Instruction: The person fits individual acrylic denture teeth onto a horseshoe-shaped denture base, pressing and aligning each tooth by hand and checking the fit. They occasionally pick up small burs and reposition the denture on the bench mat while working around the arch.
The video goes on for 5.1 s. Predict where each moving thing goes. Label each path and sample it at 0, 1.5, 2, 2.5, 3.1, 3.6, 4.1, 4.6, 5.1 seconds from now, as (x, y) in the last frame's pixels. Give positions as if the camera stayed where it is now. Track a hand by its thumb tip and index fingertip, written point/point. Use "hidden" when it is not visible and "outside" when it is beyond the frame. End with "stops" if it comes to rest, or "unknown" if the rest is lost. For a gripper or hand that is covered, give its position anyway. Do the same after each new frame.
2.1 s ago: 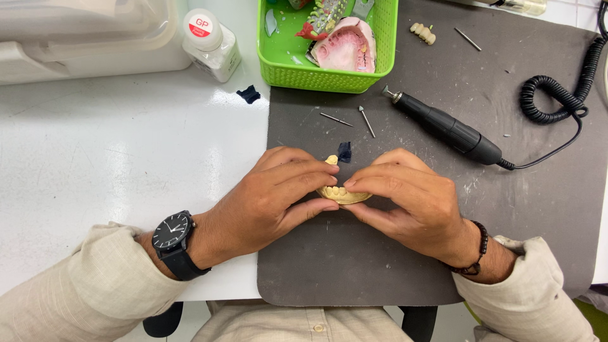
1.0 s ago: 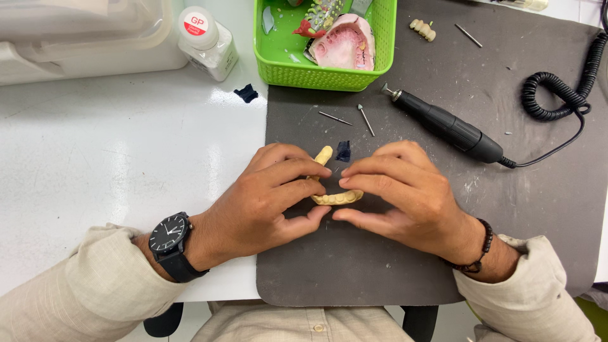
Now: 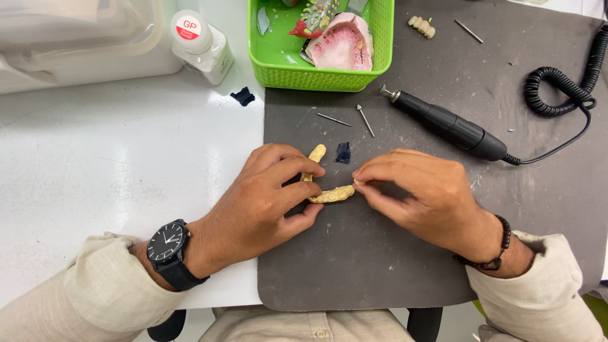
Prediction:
small ivory denture tooth: (357, 182) (338, 196) (332, 197) (343, 192) (331, 197) (329, 197) (337, 194) (346, 191) (355, 188)
left hand: (316, 211)/(315, 199) (315, 212)/(314, 198) (316, 213)/(316, 198) (315, 214)/(314, 199) (316, 213)/(314, 198) (315, 215)/(315, 198) (324, 210)/(321, 190) (328, 211)/(326, 180) (328, 213)/(327, 183)
right hand: (361, 186)/(362, 174) (347, 202)/(352, 192) (339, 205)/(339, 189) (347, 201)/(356, 186) (339, 204)/(339, 191) (339, 207)/(336, 189) (344, 203)/(345, 174) (347, 210)/(348, 182) (346, 205)/(350, 174)

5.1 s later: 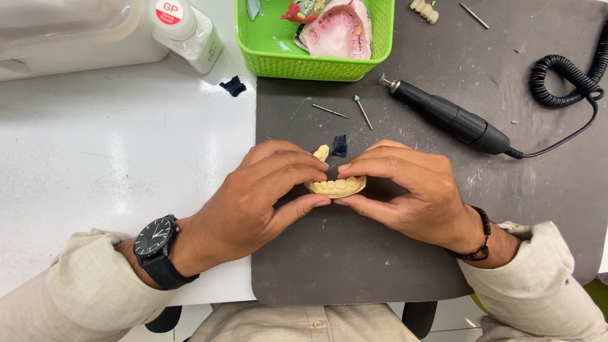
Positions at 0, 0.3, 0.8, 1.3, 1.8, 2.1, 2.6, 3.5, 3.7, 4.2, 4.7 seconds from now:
yellow horseshoe-shaped dental arch model: (328, 188) (327, 187) (320, 177) (321, 188) (337, 207) (355, 206) (353, 207) (347, 196) (345, 194) (339, 192) (339, 193)
small ivory denture tooth: (351, 182) (351, 183) (331, 196) (309, 211) (315, 214) (329, 199) (325, 200) (323, 187) (323, 186) hidden hidden
left hand: (323, 208)/(322, 178) (322, 208)/(321, 180) (323, 208)/(320, 145) (315, 245)/(344, 162) (308, 241)/(336, 156) (322, 226)/(330, 187) (321, 223)/(333, 186) (313, 201)/(309, 167) (311, 200)/(307, 178) (305, 199)/(306, 185) (305, 201)/(304, 187)
right hand: (342, 200)/(346, 168) (342, 198)/(346, 166) (346, 193)/(353, 176) (360, 242)/(338, 225) (347, 236)/(363, 213) (355, 245)/(374, 219) (361, 253)/(373, 226) (362, 230)/(361, 217) (355, 228)/(360, 214) (348, 213)/(357, 202) (344, 212)/(356, 203)

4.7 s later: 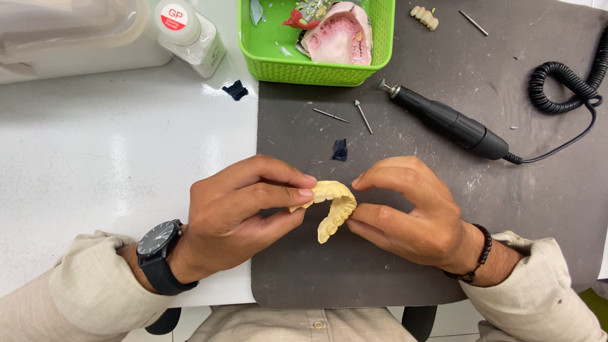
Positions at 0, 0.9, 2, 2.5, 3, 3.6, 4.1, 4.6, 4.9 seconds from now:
yellow horseshoe-shaped dental arch model: (339, 198) (349, 205) (345, 213) (344, 214) (348, 213) (331, 207) (337, 216) (336, 185) (345, 185)
left hand: (306, 205)/(305, 192) (316, 209)/(310, 178) (319, 223)/(327, 197) (318, 227)/(329, 200) (323, 227)/(320, 196) (310, 218)/(321, 188) (325, 227)/(326, 207) (322, 212)/(321, 166) (329, 220)/(328, 152)
right hand: (344, 217)/(356, 208) (340, 225)/(356, 191) (338, 236)/(351, 202) (339, 240)/(353, 206) (341, 237)/(356, 203) (346, 221)/(335, 187) (333, 227)/(335, 190) (345, 205)/(346, 171) (348, 196)/(338, 148)

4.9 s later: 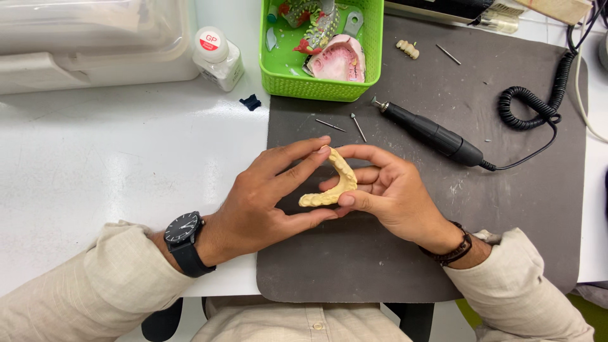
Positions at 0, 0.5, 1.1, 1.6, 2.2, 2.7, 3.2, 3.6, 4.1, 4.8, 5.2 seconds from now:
yellow horseshoe-shaped dental arch model: (342, 185) (329, 195) (315, 206) (316, 208) stops
small ivory denture tooth: hidden (344, 170) (329, 207) (326, 209) (327, 209) hidden hidden hidden hidden hidden hidden
left hand: (329, 216)/(328, 152) (312, 213)/(329, 183) (301, 217)/(304, 204) (309, 220)/(310, 205) (310, 222)/(310, 206) (309, 233)/(311, 222) stops
right hand: (345, 197)/(336, 156) (339, 204)/(341, 156) (339, 221)/(338, 199) (331, 220)/(328, 206) (332, 220)/(331, 204) (330, 225)/(331, 210) stops

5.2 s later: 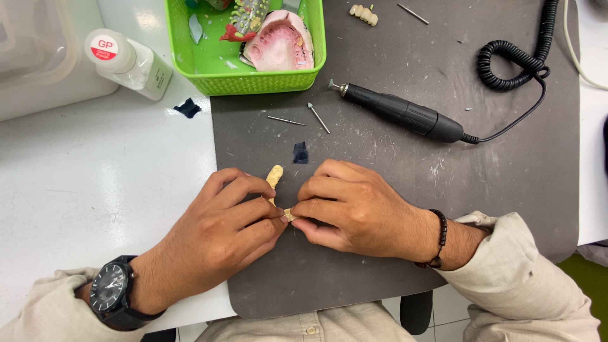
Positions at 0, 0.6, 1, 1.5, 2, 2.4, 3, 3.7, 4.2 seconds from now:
yellow horseshoe-shaped dental arch model: (286, 212) (287, 212) (287, 211) (287, 209) (286, 207) (288, 208) (291, 201) (294, 207) (292, 199)
left hand: (280, 238)/(275, 228) (278, 238)/(277, 225) (279, 235)/(278, 222) (279, 234)/(275, 223) (280, 233)/(276, 223) (280, 232)/(275, 222) (281, 220)/(286, 193) (283, 224)/(277, 198) (278, 225)/(280, 207)
right hand: (299, 224)/(297, 215) (301, 225)/(298, 212) (300, 223)/(298, 210) (302, 220)/(299, 207) (302, 223)/(296, 207) (303, 221)/(295, 204) (305, 213)/(300, 182) (305, 221)/(300, 191) (307, 208)/(295, 189)

